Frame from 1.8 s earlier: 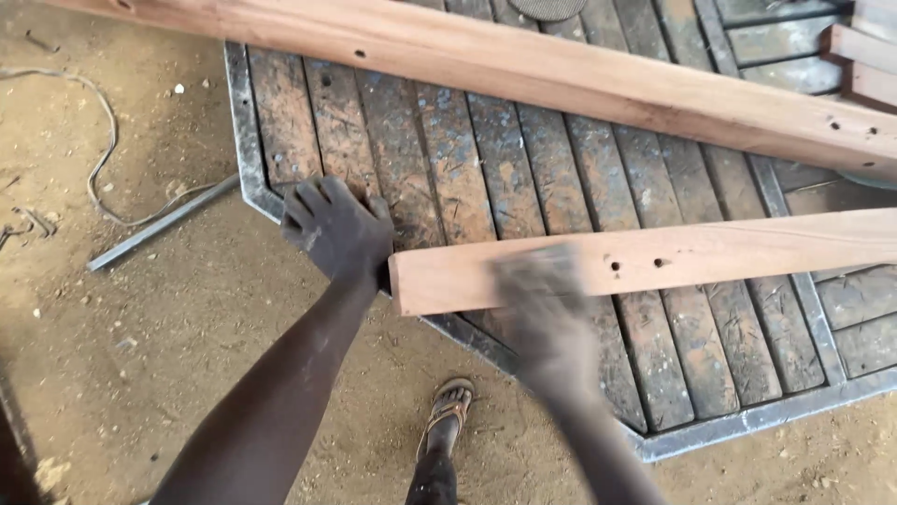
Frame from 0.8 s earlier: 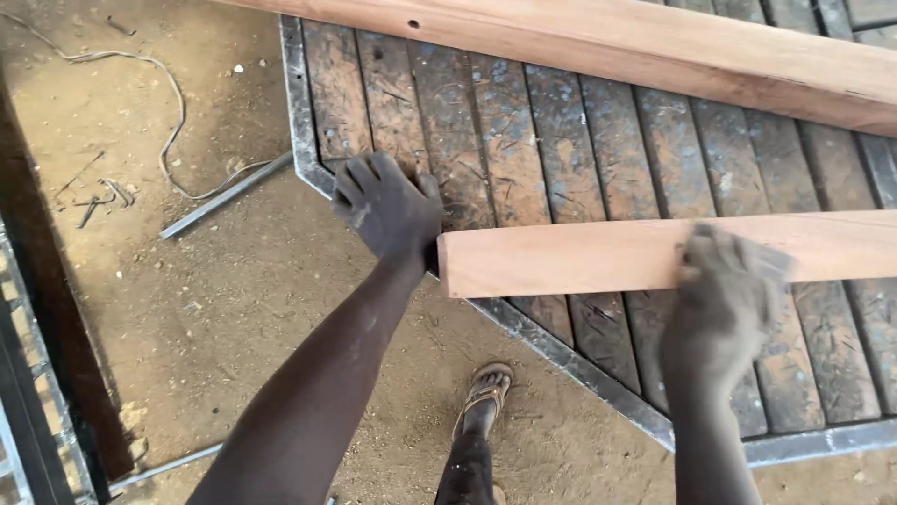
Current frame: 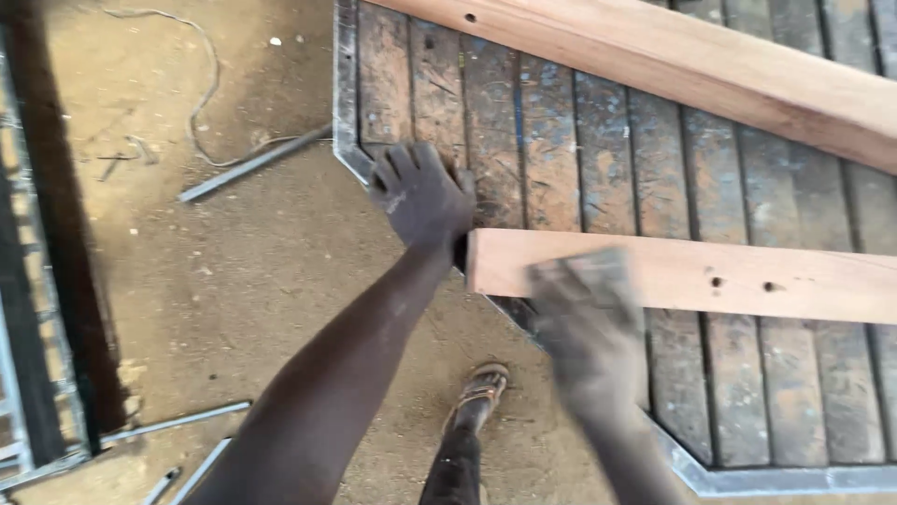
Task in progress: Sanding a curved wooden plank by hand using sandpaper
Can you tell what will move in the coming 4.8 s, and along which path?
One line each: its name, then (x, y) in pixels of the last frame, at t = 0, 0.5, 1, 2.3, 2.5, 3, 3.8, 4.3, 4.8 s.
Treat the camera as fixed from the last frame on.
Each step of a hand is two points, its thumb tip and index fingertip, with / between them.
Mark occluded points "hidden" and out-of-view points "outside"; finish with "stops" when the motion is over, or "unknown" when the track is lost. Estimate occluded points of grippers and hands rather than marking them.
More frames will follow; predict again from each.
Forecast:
folded gray sandpaper: (584, 274) (633, 284) (703, 302) (622, 277) (865, 288) (738, 277) (666, 269) (565, 268) (619, 271)
right hand: (560, 333)/(532, 327) (625, 329)/(589, 281) (656, 312)/(651, 285) (563, 316)/(575, 288) (828, 293)/(867, 271) (700, 281)/(700, 254) (617, 279)/(626, 246) (521, 290)/(509, 259) (585, 305)/(576, 263)

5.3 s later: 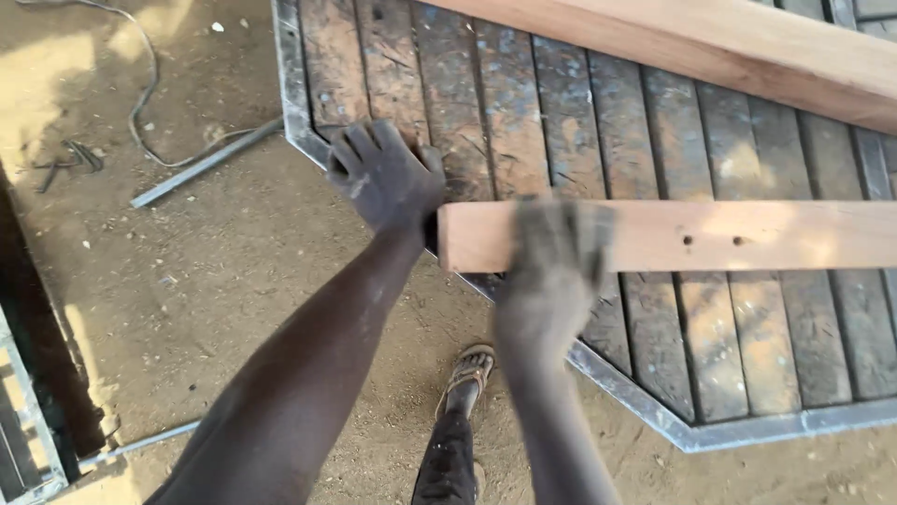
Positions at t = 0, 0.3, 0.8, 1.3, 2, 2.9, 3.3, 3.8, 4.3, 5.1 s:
folded gray sandpaper: (568, 229) (587, 222) (475, 229) (489, 235) (515, 235) (660, 257) (687, 264) (648, 276) (567, 278) (588, 283)
left hand: (424, 154)/(386, 141) (426, 154)/(391, 139) (424, 158)/(390, 141) (428, 155)/(391, 141) (428, 160)/(395, 144) (425, 157)/(388, 138) (428, 148)/(396, 131) stops
right hand: (517, 242)/(516, 205) (529, 248)/(540, 203) (440, 272)/(420, 227) (446, 264)/(444, 219) (491, 266)/(460, 244) (612, 276)/(618, 242) (643, 288)/(648, 251) (598, 282)/(601, 251) (515, 299)/(511, 263) (535, 295)/(545, 257)

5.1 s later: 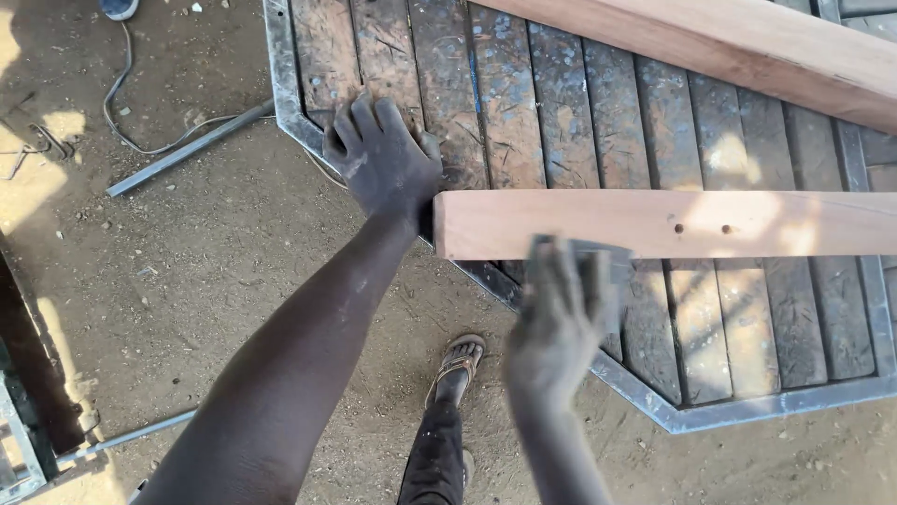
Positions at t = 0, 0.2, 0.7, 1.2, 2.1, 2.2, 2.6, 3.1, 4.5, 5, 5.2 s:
folded gray sandpaper: (583, 267) (557, 250) (624, 270) (626, 264) (881, 247) (886, 246) (560, 217) (837, 230) (681, 235) (736, 257) outside
curved wooden plank: (778, 223) (778, 223) (778, 223) (778, 223) (778, 223) (778, 223) (778, 223) (778, 223) (884, 205) (872, 221) (866, 227)
left hand: (417, 137)/(388, 110) (421, 137)/(390, 112) (420, 135)/(389, 114) (420, 137)/(388, 111) (420, 137)/(387, 110) (420, 134)/(389, 112) (414, 142)/(389, 105) (424, 137)/(391, 111) (495, 166)/(479, 175) (459, 161)/(440, 178) (450, 158)/(439, 182)
right hand: (532, 279)/(541, 241) (526, 297)/(517, 250) (588, 313)/(584, 257) (578, 276)/(581, 235) (841, 233)/(873, 218) (843, 236)/(861, 218) (490, 241)/(496, 205) (824, 218)/(804, 199) (626, 267)/(635, 214) (692, 275)/(692, 241) (871, 271)/(891, 241)

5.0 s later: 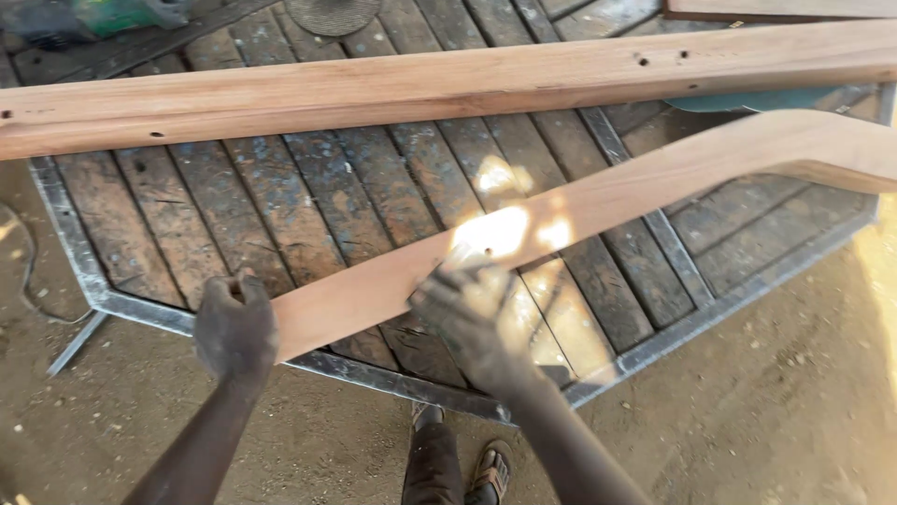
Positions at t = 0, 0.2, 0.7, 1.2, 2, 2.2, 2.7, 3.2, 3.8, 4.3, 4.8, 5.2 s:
folded gray sandpaper: (460, 292) (643, 225) (622, 231) (569, 258) (537, 272) (546, 274) (465, 314) (489, 303) (397, 323) (451, 293) (467, 308) (474, 307)
curved wooden plank: (589, 205) (589, 216) (559, 241) (545, 249) (552, 252) (547, 251) (563, 258) (544, 257) (544, 266) (533, 258) (552, 255) (535, 258)
right hand: (432, 319)/(413, 296) (604, 246)/(604, 218) (590, 248)/(585, 220) (541, 279)/(541, 256) (522, 312)/(500, 280) (500, 285)/(491, 252) (466, 327)/(472, 287) (462, 339)/(436, 300) (402, 357)/(348, 347) (432, 338)/(413, 302) (459, 343)/(423, 312) (469, 342)/(437, 316)

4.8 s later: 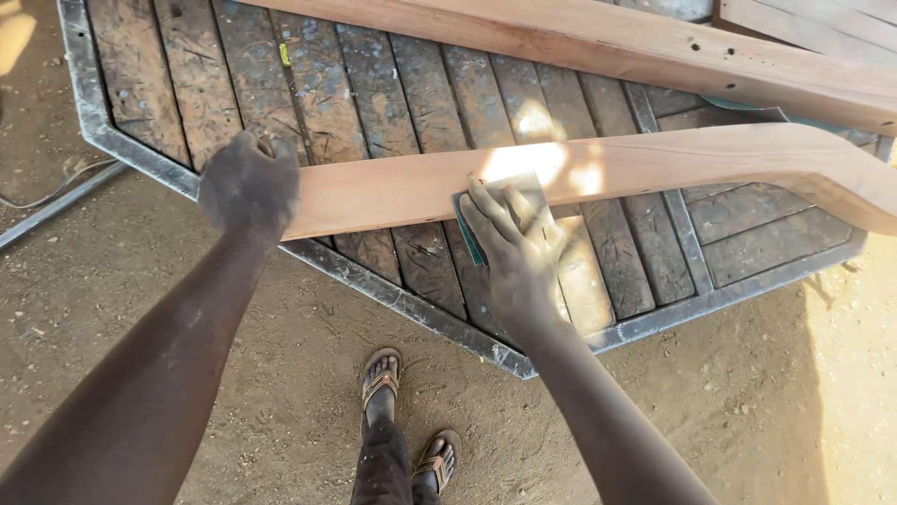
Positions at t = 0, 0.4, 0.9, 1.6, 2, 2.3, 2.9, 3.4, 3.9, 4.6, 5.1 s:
folded gray sandpaper: (505, 208) (511, 210) (508, 211) (429, 223) (470, 211) (467, 217) (462, 209) (404, 219) (468, 202) (394, 231) (435, 209)
curved wooden plank: (605, 166) (593, 167) (585, 167) (565, 160) (567, 149) (566, 150) (557, 148) (548, 147) stops
right hand: (486, 247)/(460, 202) (493, 251)/(473, 210) (462, 232)/(456, 200) (403, 244)/(394, 213) (444, 241)/(426, 208) (443, 250)/(428, 216) (440, 235)/(423, 205) (366, 255)/(356, 218) (432, 219)/(433, 188) (361, 255)/(350, 219) (407, 247)/(394, 197)

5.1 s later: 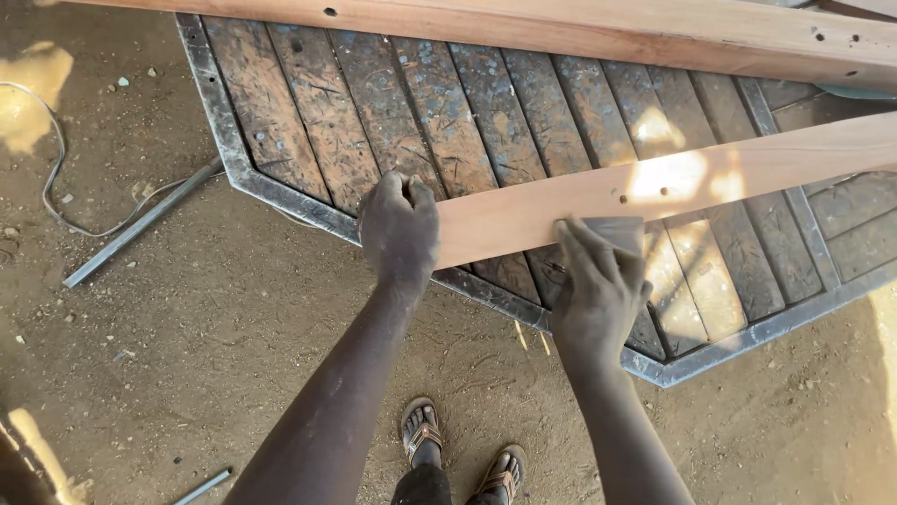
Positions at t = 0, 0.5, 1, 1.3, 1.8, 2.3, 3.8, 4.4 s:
folded gray sandpaper: (607, 240) (546, 252) (643, 211) (544, 214) (601, 196) (596, 219) (473, 248) (505, 269)
curved wooden plank: (726, 173) (732, 173) (726, 172) (733, 171) (707, 178) (712, 185) (681, 186) (671, 186)
left hand: (415, 185)/(418, 194) (418, 184)/(417, 197) (413, 183)/(420, 195) (419, 182)/(419, 198) (382, 187)/(412, 199) (395, 194)/(404, 192) (401, 213)/(397, 204) (398, 213)/(395, 211)
right hand: (573, 277)/(562, 230) (522, 289)/(496, 255) (612, 226)/(605, 198) (516, 256)/(496, 229) (574, 221)/(562, 199) (555, 253)/(555, 207) (439, 303)/(422, 253) (468, 302)/(458, 258)

